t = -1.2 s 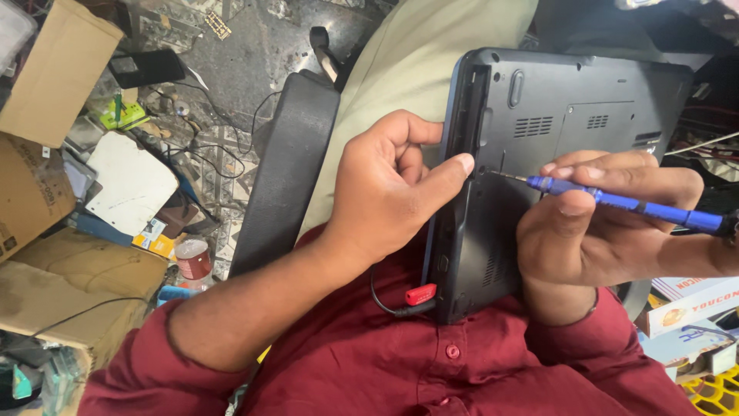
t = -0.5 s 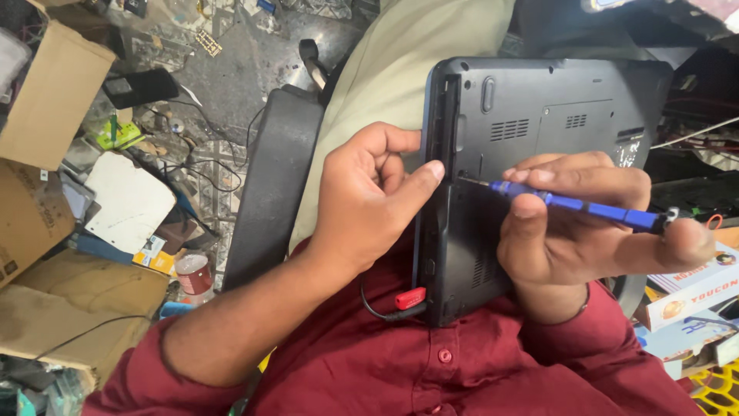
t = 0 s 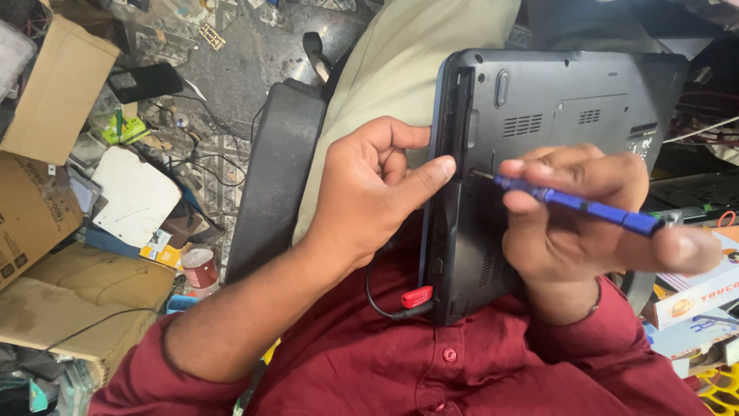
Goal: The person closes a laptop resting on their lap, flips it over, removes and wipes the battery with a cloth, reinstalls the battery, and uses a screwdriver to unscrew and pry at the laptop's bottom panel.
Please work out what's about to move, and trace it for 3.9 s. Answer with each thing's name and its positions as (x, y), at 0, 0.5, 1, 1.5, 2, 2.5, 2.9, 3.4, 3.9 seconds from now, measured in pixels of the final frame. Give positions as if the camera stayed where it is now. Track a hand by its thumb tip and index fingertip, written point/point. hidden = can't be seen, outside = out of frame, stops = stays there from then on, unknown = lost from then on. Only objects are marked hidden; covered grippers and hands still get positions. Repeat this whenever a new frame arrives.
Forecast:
black laptop: (548, 173) (559, 181) (564, 184) (579, 190) (589, 202) (594, 206) (541, 224) (455, 171) (600, 345)
blue precision screwdriver: (572, 201) (580, 190) (578, 192) (555, 205) (539, 200) (519, 198) (542, 190) outside (552, 297)
left hand: (448, 168)/(436, 147) (449, 166)/(435, 148) (446, 167)/(435, 148) (439, 164)/(430, 149) (413, 164)/(405, 150) (409, 164)/(401, 151) (378, 148)/(361, 149) (344, 113)/(358, 91) (536, 274)/(534, 246)
right hand: (513, 176)/(699, 233) (501, 169)/(665, 199) (501, 172)/(653, 201) (498, 183)/(598, 217) (496, 190)/(589, 209) (468, 179)/(564, 202) (481, 182)/(652, 160) outside (557, 360)/(654, 327)

